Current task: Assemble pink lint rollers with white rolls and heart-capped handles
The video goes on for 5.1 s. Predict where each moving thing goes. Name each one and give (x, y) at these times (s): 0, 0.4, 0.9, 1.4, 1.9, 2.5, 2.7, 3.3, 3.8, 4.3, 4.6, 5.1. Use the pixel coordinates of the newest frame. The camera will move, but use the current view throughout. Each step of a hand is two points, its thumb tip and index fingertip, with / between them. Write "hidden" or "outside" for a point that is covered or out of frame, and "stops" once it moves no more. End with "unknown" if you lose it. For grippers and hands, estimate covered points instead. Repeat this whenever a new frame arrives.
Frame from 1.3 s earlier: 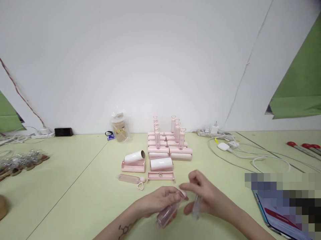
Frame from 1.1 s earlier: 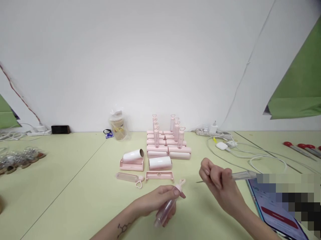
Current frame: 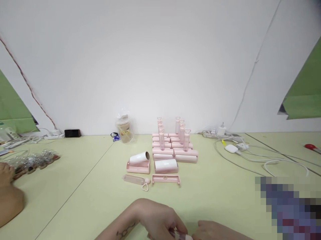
clear-handled screwdriver: hidden hidden hidden hidden hidden (233, 171) (261, 203) (259, 205) (229, 232) (224, 237) outside (217, 228)
pink roller frame: (166, 179) (166, 179) (166, 179) (148, 176) (156, 174) stops
clear roller handle: (178, 235) (158, 201) (172, 194) (167, 187) (163, 181) stops
pink roller frame: (186, 153) (186, 153) (186, 153) (184, 152) (198, 189) (203, 169) (205, 168) (186, 215) (190, 224) (190, 227) (191, 228) (200, 226)
white lint roll: (186, 158) (186, 158) (186, 158) (184, 157) (197, 197) (200, 175) (201, 170) (176, 207) (181, 213) (180, 217) (181, 218) (185, 221)
clear roller cover: (186, 161) (186, 161) (186, 161) (184, 160) (197, 202) (194, 187) (191, 181) stops
clear roller handle: (187, 142) (187, 142) (187, 142) (186, 143) (201, 178) (230, 163) (249, 184) (206, 237) outside outside outside hidden
pink heart cap: (187, 132) (187, 132) (187, 132) (187, 132) (204, 164) (253, 154) (300, 202) hidden hidden hidden hidden outside
left hand: outside (159, 215)/(155, 208) (171, 202)/(182, 196) (170, 186)/(178, 182) (190, 211)/(181, 172) (186, 194)/(177, 165) (180, 188)/(175, 165) (195, 212)/(190, 198) (196, 210)/(192, 198) (198, 211)/(196, 204) (199, 211)/(194, 203) (200, 211)/(193, 200)

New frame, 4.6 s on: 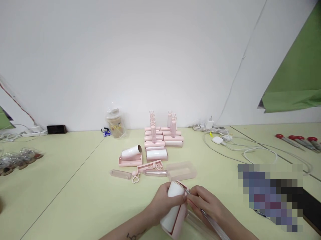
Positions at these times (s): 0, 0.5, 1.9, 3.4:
clear-handled screwdriver: (210, 220) (203, 211) (212, 182) (184, 158)
pink roller frame: (181, 213) (188, 210) (207, 200) (207, 200)
white lint roll: (172, 205) (175, 208) (172, 170) (173, 141)
pink heart cap: hidden (240, 230) (273, 236) hidden
left hand: (188, 198)/(184, 191) (189, 197)/(183, 188) (179, 173)/(172, 169) (182, 144)/(170, 130)
right hand: (188, 195)/(192, 208) (189, 198)/(199, 204) (190, 170)/(185, 179) (183, 153)/(181, 158)

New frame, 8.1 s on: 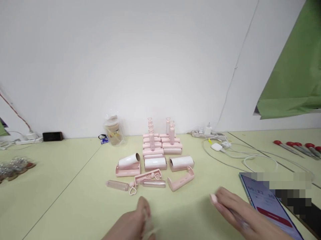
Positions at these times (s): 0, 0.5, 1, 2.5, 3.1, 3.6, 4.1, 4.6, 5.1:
clear-handled screwdriver: (238, 219) (197, 157) hidden (221, 210) (228, 212) (216, 235) (213, 217) (228, 213) (204, 212)
pink roller frame: (182, 181) (182, 181) (187, 170) (180, 168) stops
clear roller handle: (147, 223) (167, 189) hidden (180, 171) stops
pink heart cap: (214, 199) (170, 165) stops
pink roller frame: (172, 145) (172, 145) (170, 145) (184, 227) (184, 226) (185, 237) (210, 229) (205, 208) (210, 213)
white lint roll: (173, 151) (173, 151) (170, 150) (171, 215) (172, 221) (172, 228) (192, 221) (166, 177) (164, 187)
clear roller cover: (173, 153) (173, 153) (170, 153) (175, 198) stops
clear roller handle: (172, 135) (172, 135) (171, 135) (226, 239) outside outside outside (228, 238) (242, 230)
pink heart cap: (172, 125) (172, 125) (172, 126) outside hidden hidden hidden hidden outside
left hand: (145, 237)/(149, 222) (183, 195)/(189, 189) (190, 179)/(192, 173) (156, 183)/(174, 195) (184, 238)/(179, 211) (184, 228)/(181, 213) (206, 211)/(194, 199) (174, 176)/(167, 171) (168, 193)/(165, 184)
right hand: (219, 207)/(215, 209) (184, 151)/(179, 159) (172, 141)/(173, 139) outside/(197, 230) (217, 198)/(204, 214) (195, 224)/outside (218, 233)/(210, 232) (213, 200)/(212, 207) (187, 198)/(186, 212)

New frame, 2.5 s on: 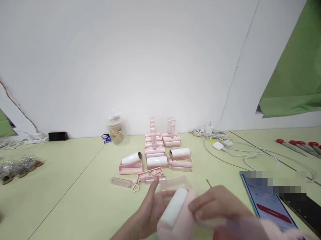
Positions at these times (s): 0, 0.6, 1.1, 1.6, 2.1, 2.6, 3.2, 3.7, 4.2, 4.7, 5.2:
clear-handled screwdriver: (220, 203) (227, 205) (216, 227) (213, 212) (228, 209) (205, 207) (207, 211) (207, 211) (208, 166) hidden hidden
pink roller frame: (185, 217) (185, 219) (186, 228) (210, 221) (206, 202) (209, 206) stops
white lint roll: (173, 208) (174, 215) (174, 221) (193, 215) (168, 174) (166, 183) (167, 186) (166, 188) (183, 172) (178, 166) (174, 166)
clear roller handle: (221, 223) (206, 239) outside (213, 235) (226, 228) (239, 221) stops
pink heart cap: (268, 230) hidden hidden hidden hidden outside stops
left hand: (159, 179)/(176, 191) (185, 230)/(181, 206) (185, 222)/(183, 208) (206, 207)/(195, 195) (175, 173)/(169, 168) (170, 189)/(167, 181) (171, 191)/(168, 184) (164, 192)/(165, 182) (192, 178)/(188, 163) (186, 161)/(178, 149) (179, 158)/(172, 142)
right hand: outside/(197, 220) (216, 192)/(205, 208) (195, 217)/(199, 233) (217, 226)/(210, 225) (213, 196)/(212, 203) (188, 193)/(187, 207) (190, 198)/(189, 212) (190, 198)/(191, 213) (195, 154)/(198, 165) (175, 188)/(176, 172) (173, 186)/(173, 176)

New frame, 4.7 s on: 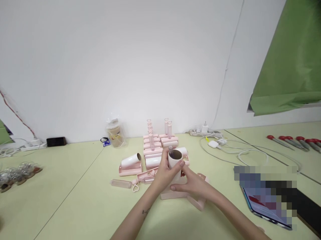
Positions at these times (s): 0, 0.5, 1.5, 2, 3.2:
clear-handled screwdriver: hidden hidden (220, 170) (226, 193) (196, 189)
pink roller frame: (200, 200) (200, 200) (200, 200) (211, 186) (169, 188)
white lint roll: (175, 164) (171, 164) (188, 188) (185, 172) (179, 170)
clear roller cover: (172, 192) (172, 192) (184, 181) (187, 178) (179, 176)
clear roller handle: (226, 207) (226, 207) (226, 207) (230, 196) (181, 190)
left hand: (181, 159)/(174, 148) (176, 157)/(169, 142) (198, 200)/(190, 179) (186, 182)/(191, 164) (172, 186)/(173, 179)
right hand: (173, 185)/(173, 171) (171, 184)/(171, 174) (216, 179)/(215, 175) (225, 197)/(227, 199) (188, 191)/(184, 186)

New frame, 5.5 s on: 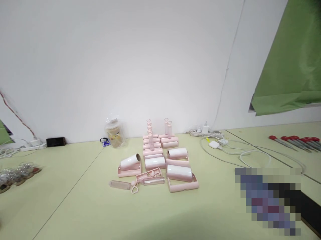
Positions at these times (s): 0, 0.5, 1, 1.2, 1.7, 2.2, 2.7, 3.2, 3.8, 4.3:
clear-handled screwdriver: hidden hidden (213, 177) (190, 155) (201, 150) (185, 132) (176, 122) (201, 169) (229, 171) (200, 206)
pink roller frame: (184, 186) (184, 186) (184, 186) (184, 186) (190, 184) (188, 171) (183, 163) (175, 162) stops
white lint roll: (180, 172) (180, 172) (180, 172) (180, 172) (180, 172) (180, 172) (172, 155) stops
clear roller handle: hidden hidden (157, 214) (178, 197) (185, 187) (190, 180) (181, 178) (172, 176) (172, 176) hidden
pink heart cap: hidden hidden (195, 170) (172, 154) (172, 163) hidden hidden hidden hidden hidden
pink lint roller with cover: (170, 141) (170, 141) (170, 141) (170, 141) (170, 141) (169, 139) (172, 128) (184, 189) (174, 190) (166, 208)

